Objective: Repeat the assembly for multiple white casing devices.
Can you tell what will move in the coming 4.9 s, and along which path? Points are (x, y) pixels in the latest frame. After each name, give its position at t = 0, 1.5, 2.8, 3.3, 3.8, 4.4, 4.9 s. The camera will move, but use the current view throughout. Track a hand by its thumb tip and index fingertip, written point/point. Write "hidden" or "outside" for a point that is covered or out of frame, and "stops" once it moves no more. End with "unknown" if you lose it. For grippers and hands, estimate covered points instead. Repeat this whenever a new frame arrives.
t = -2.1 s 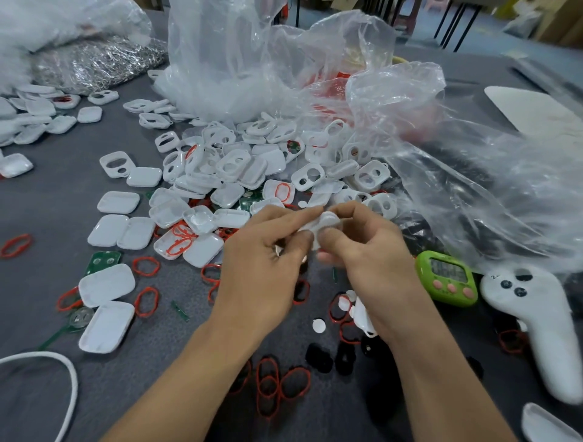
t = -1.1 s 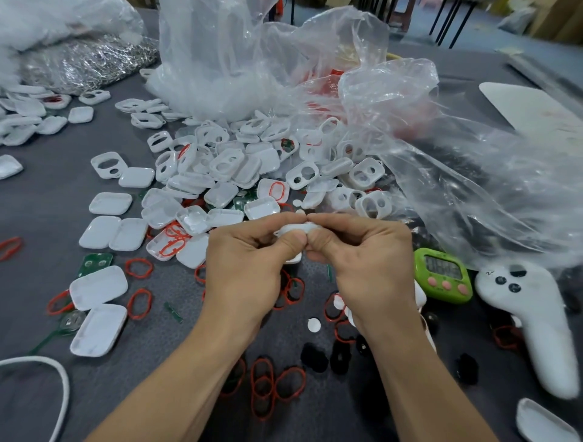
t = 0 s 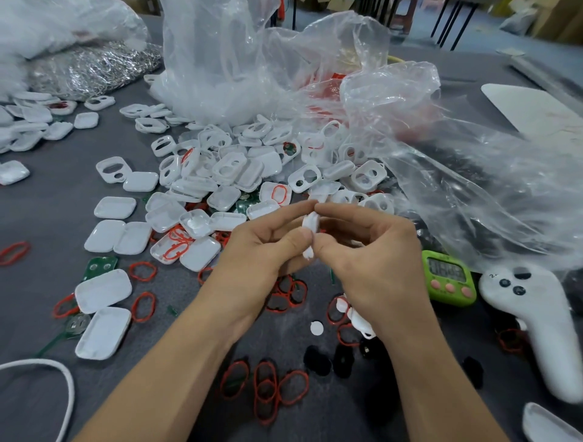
white front casing with circuit board and red-rimmed black window: (309, 233) (315, 236) (306, 242) (311, 246) (301, 245) stops
white back cover: (313, 228) (359, 217) (351, 216) (349, 216) (348, 215) (334, 223) (326, 220)
left hand: (314, 235)/(319, 204) (306, 227)/(331, 213) (309, 242)/(323, 216) (314, 249)/(324, 224) (308, 244)/(314, 223) (303, 244)/(307, 223) (301, 235)/(309, 223)
right hand: (314, 234)/(314, 208) (364, 222)/(354, 194) (360, 218)/(347, 196) (359, 221)/(347, 196) (359, 223)/(345, 197) (319, 254)/(332, 207) (313, 240)/(327, 198)

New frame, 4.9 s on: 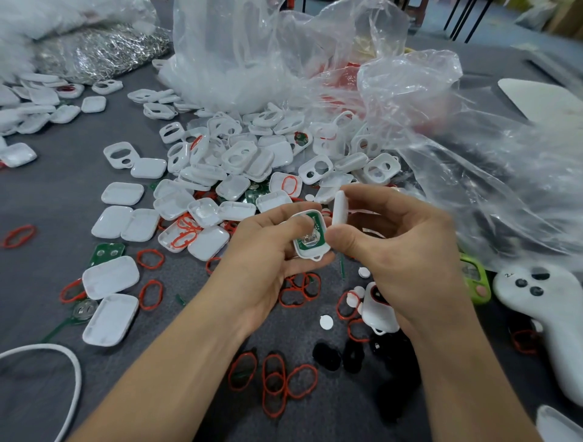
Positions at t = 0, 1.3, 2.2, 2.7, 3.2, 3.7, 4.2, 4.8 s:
white back cover: (340, 211) (318, 233) (318, 231) (316, 237) (315, 233) (317, 235) (321, 232) (322, 229)
left hand: (312, 226)/(320, 215) (299, 219)/(326, 211) (321, 227)/(333, 207) (321, 230)/(334, 213) (319, 225)/(332, 203) (317, 220)/(325, 199) (321, 223)/(330, 200) (317, 243)/(321, 207)
right hand: (326, 231)/(341, 189) (308, 252)/(309, 204) (330, 217)/(322, 210) (327, 218)/(325, 209) (318, 224)/(315, 210) (326, 232)/(323, 221) (326, 222)/(326, 207) (323, 245)/(323, 214)

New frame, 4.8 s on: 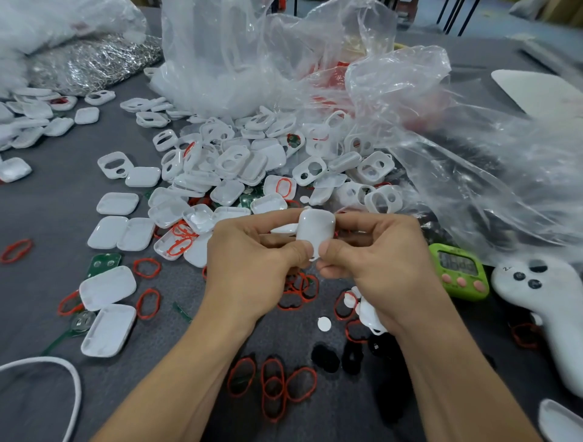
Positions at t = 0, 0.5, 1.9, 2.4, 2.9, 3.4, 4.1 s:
white front casing with circuit board and red-rimmed black window: (314, 235) (323, 213) (315, 234) (311, 229) (314, 225) (308, 222) (306, 236)
white back cover: (315, 231) hidden hidden hidden hidden (312, 220) hidden
left hand: (311, 246)/(313, 209) (321, 241)/(316, 210) (308, 227)/(327, 223) (296, 221)/(319, 211) (305, 236)/(312, 195) (303, 232)/(307, 199) (312, 240)/(311, 224)
right hand: (317, 247)/(315, 216) (312, 221)/(300, 213) (308, 253)/(292, 229) (308, 259)/(289, 223) (327, 247)/(306, 220) (315, 237)/(304, 207) (322, 249)/(301, 224)

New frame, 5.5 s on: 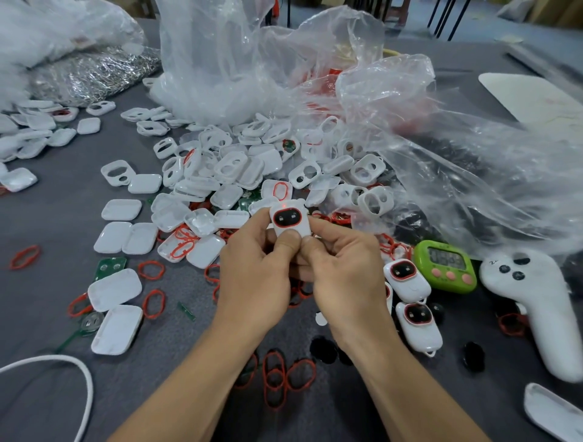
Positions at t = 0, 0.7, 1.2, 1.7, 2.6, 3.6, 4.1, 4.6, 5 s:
white front casing with circuit board and red-rimmed black window: (290, 223) (288, 206) (308, 216) (305, 225) (400, 257) hidden hidden hidden hidden
white front shell with two holes: hidden hidden hidden hidden hidden hidden (233, 149) (294, 186) (291, 198)
left hand: (292, 230)/(302, 230) (282, 209)/(284, 238) (291, 229)/(292, 208) (305, 232)/(313, 238) (330, 234)/(331, 221) (248, 215)/(268, 191) (223, 198)/(246, 196) (284, 183)/(291, 163) (288, 184)/(292, 178)
right hand: (305, 237)/(282, 218) (313, 227)/(307, 204) (317, 226)/(310, 225) (314, 219)/(316, 214) (397, 237)/(392, 234) (277, 186)/(266, 179) (228, 152)/(236, 164) (326, 190)/(317, 210) (331, 233)/(322, 235)

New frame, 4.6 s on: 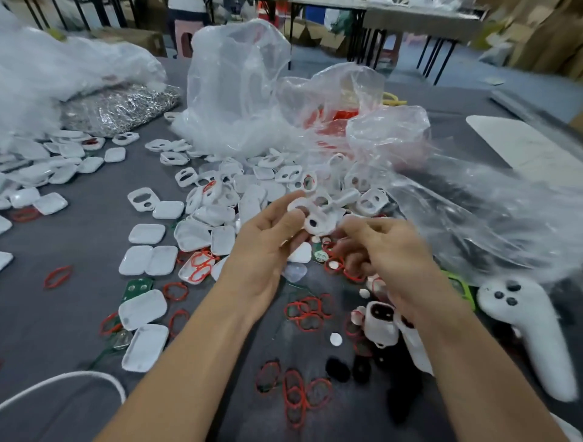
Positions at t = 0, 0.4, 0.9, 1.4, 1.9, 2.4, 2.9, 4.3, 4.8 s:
white front shell with two holes: (312, 217) (308, 227) (325, 235) (320, 251) (321, 256) (320, 265) (316, 256) (329, 296) (321, 261)
red oval ring: hidden hidden (345, 227) (349, 228) (324, 246) (322, 245) (319, 244) (332, 284) (323, 249)
left hand: (304, 215)/(309, 196) (308, 215)/(309, 209) (318, 226)/(333, 211) (333, 246)/(329, 230) (318, 262)/(329, 233) (322, 256)/(330, 246) (313, 247)/(319, 233) (335, 291)/(343, 268) (319, 256)/(326, 236)
right hand: (339, 220)/(331, 238) (340, 259)/(332, 260) (341, 234)/(346, 223) (340, 232)/(350, 217) (325, 252)/(323, 239) (317, 256)/(318, 237) (325, 248)/(325, 234) (336, 301)/(321, 269) (324, 250)/(320, 246)

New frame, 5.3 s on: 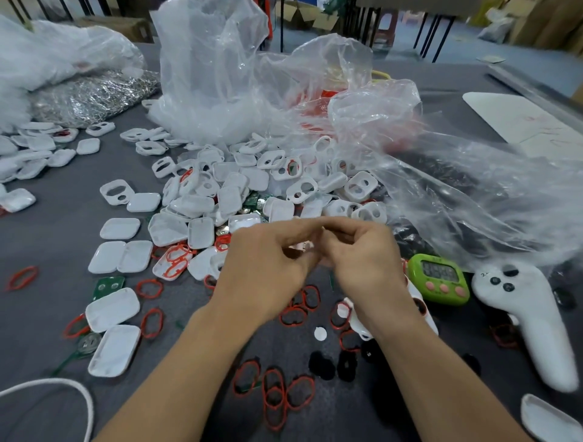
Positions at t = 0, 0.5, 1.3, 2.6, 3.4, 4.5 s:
white front shell with two holes: (305, 244) (251, 214) (263, 219) (310, 237) (312, 247) (288, 233)
red oval ring: (278, 221) (252, 204) (263, 210) hidden hidden hidden
black oval lens: (322, 365) (322, 365) (301, 262) (312, 235) (309, 236) (288, 222)
left hand: (317, 248)/(331, 205) (257, 217)/(261, 204) (263, 218)/(264, 200) (311, 242)/(319, 224) (302, 233)/(324, 237) (290, 220)/(296, 221)
right hand: (309, 228)/(301, 222) (323, 247)/(323, 246) (301, 267)/(306, 264) (319, 240)/(312, 231) (315, 230)/(319, 238) (308, 250)/(304, 248)

